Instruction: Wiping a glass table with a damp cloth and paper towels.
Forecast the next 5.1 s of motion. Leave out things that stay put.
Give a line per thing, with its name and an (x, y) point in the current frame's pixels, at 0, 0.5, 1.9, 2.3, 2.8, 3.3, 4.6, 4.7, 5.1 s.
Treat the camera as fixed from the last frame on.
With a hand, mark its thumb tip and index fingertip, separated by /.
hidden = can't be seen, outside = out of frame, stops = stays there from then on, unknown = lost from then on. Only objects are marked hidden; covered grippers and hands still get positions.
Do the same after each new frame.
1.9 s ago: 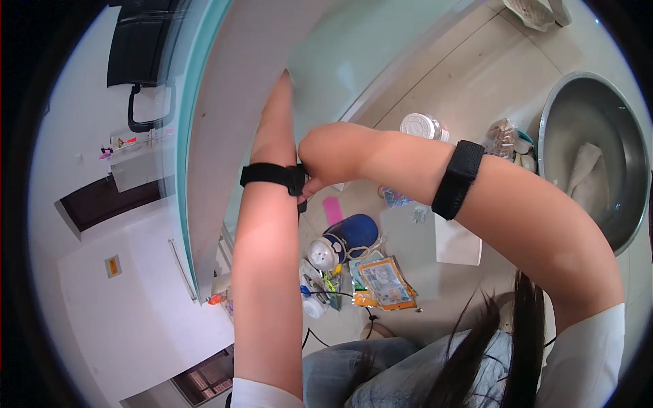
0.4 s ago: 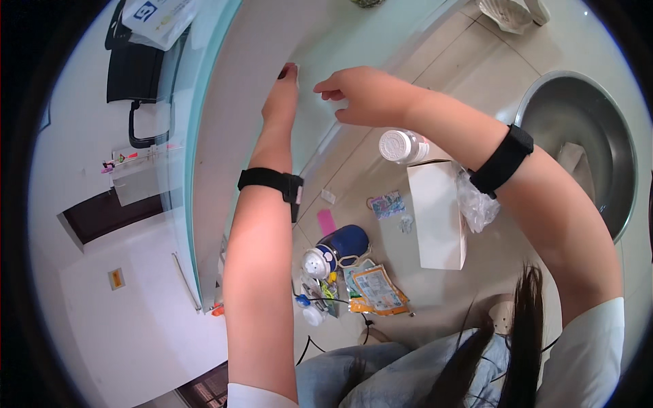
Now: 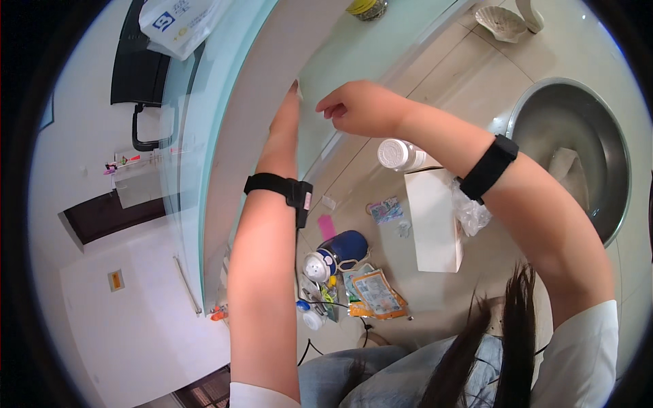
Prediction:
crumpled white paper towel: (299, 92) (330, 65) (351, 27) (373, 47) (395, 56) (380, 72) outside outside outside
left hand: (292, 80)/(285, 80) (326, 51)/(318, 53) (348, 24)/(345, 24) (372, 42)/(372, 40) (382, 63)/(384, 46) (370, 72)/(370, 67) (365, 107)/(354, 106) stops
right hand: (344, 119)/(323, 110) (370, 131)/(371, 132) (408, 84)/(409, 86) (413, 80)/(414, 82) (450, 75)/(433, 65) (379, 94)/(389, 74) outside outside outside

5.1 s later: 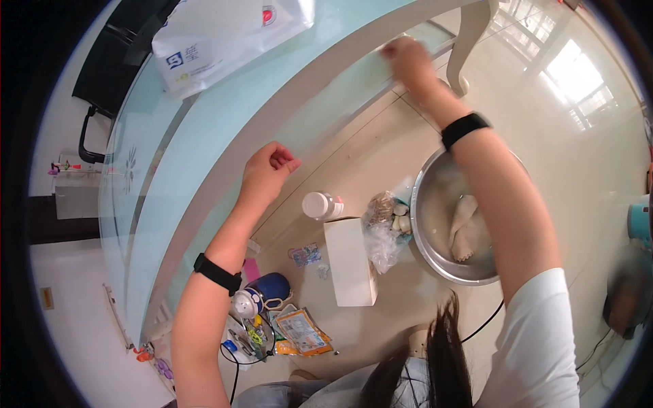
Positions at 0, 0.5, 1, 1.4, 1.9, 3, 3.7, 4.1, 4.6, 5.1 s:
crumpled white paper towel: (383, 50) (345, 74) (351, 83) (352, 83) hidden hidden hidden hidden hidden hidden
left hand: (298, 162)/(290, 161) (299, 165)/(289, 162) (309, 108)/(287, 97) (320, 71)/(292, 61) (293, 66)/(269, 55) (266, 67)/(249, 60) (257, 70)/(243, 62) (259, 83)/(236, 70) (234, 98)/(218, 88) (237, 97)/(214, 90)
right hand: (389, 54)/(387, 55) (351, 76)/(351, 75) (359, 83)/(357, 83) (354, 83)/(358, 84) (319, 83)/(315, 82) (290, 105)/(285, 104) (261, 123)/(258, 123) (283, 90)/(280, 86) (252, 100)/(246, 97) (222, 169)/(219, 167)

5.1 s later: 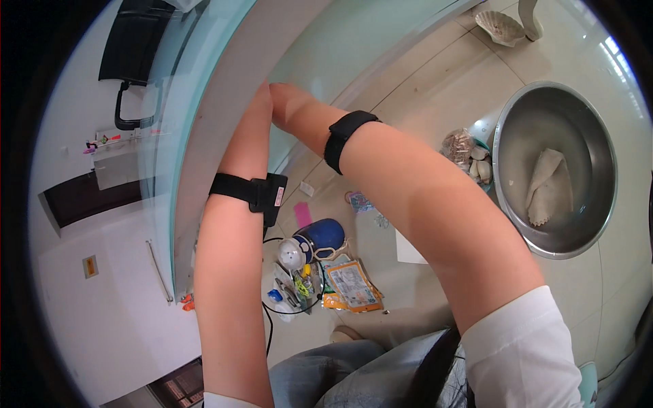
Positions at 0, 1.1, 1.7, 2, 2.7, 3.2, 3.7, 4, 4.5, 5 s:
crumpled white paper towel: hidden hidden hidden hidden hidden outside (421, 9) (418, 9) (451, 15) (501, 30)
small jar with yellow lid: hidden hidden hidden hidden hidden (333, 16) (354, 22) hidden hidden hidden
left hand: (273, 18)/(245, 19) (237, 33)/(235, 29) (242, 27)/(237, 29) (263, 18)/(259, 16) (285, 24)/(272, 14) (330, 7)/outside (346, 30)/(308, 27) (327, 99)/(316, 85) (326, 135)/(324, 123) (323, 138)/(317, 107)
right hand: (267, 105)/(264, 104) (290, 39)/(286, 36) (304, 18)/(295, 15) outside (332, 23)/(327, 23) outside (423, 3)/(424, 3) (425, 5)/(424, 2) (416, 29)/(420, 25) (507, 23)/(506, 19)

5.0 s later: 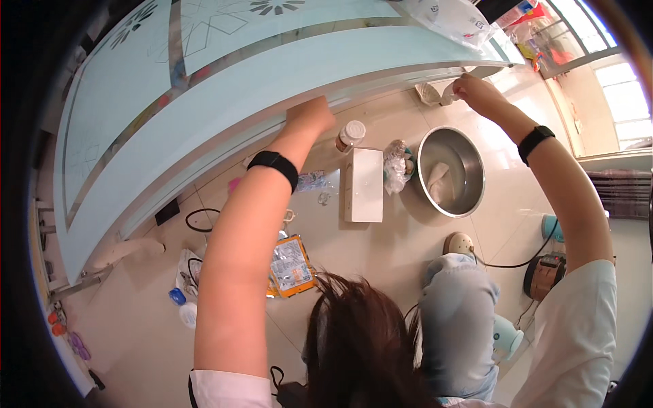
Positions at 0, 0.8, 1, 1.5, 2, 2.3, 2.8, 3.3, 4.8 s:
crumpled white paper towel: (453, 96) (414, 128) (394, 136) (409, 140) (411, 116) (423, 106) (427, 85) (413, 65) (396, 57)
black power adapter with cable: hidden (315, 351) (315, 351) (311, 347) (458, 346) (586, 232) hidden hidden hidden
left hand: (321, 113)/(319, 91) (286, 232)/(282, 240) (298, 345)/(285, 347) (318, 349)/(293, 345) (327, 391)/(297, 373) (532, 338)/(504, 330) (511, 240)/(498, 246) (383, 50)/(359, 30) (386, 17)/(369, 16)
right hand: (459, 94)/(458, 93) (408, 123)/(404, 120) (400, 131)/(397, 128) (414, 135)/(411, 132) (418, 111)/(412, 109) (430, 103)/(424, 100) (434, 83)/(429, 81) (419, 66)/(418, 64) (399, 74)/(397, 72)

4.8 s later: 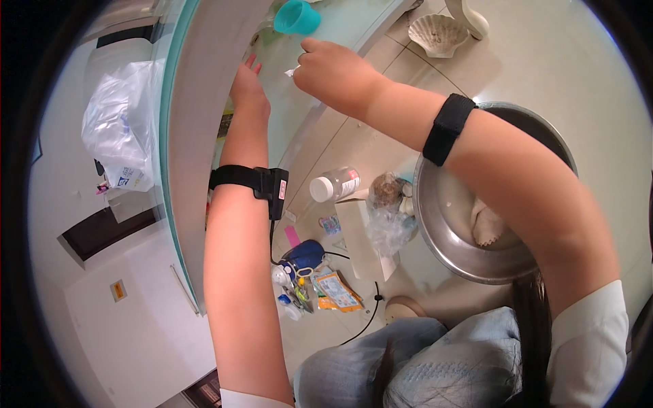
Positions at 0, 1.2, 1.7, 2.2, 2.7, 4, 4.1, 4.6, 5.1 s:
crumpled white paper towel: (292, 72) hidden (298, 45) (296, 45) (293, 46) (333, 51) (330, 51) (326, 78) (331, 69)
small clear plastic bag: hidden (260, 40) (277, 15) stops
left hand: (236, 45)/(239, 49) (269, 42)/(257, 44) (297, 43)/(290, 42) (289, 39)/(283, 37) (288, 47)/(284, 46) (323, 53)/(323, 51) (321, 54)/(322, 52) (313, 76)/(317, 72) (315, 60)/(319, 57)
right hand: (321, 84)/(315, 84) (294, 19)/outside (331, 25)/(302, 20) (328, 27)/(304, 14) (334, 35)/(296, 14) (319, 30)/(304, 5) (328, 31)/(298, 9) (336, 33)/(303, 16) (338, 35)/(308, 18)

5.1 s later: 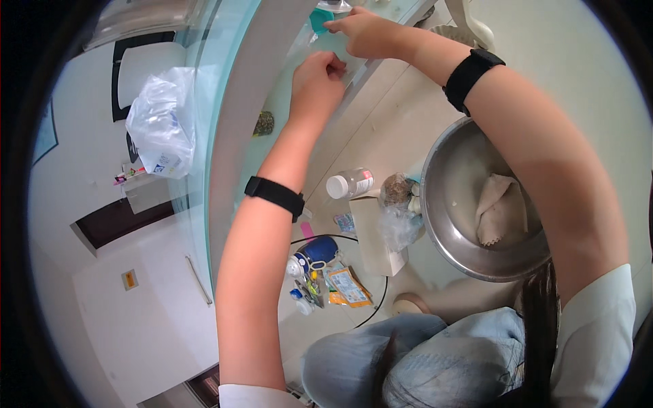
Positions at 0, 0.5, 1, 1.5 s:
crumpled white paper towel: (347, 75) (342, 81) (344, 73) (314, 127)
left hand: (333, 67)/(336, 64) (332, 73)/(331, 71) (333, 76)/(332, 77) (311, 132)/(311, 127)
right hand: (354, 44)/(326, 27) (348, 46)/(324, 26) (412, 58)/(380, 38) (502, 157)/(487, 145)

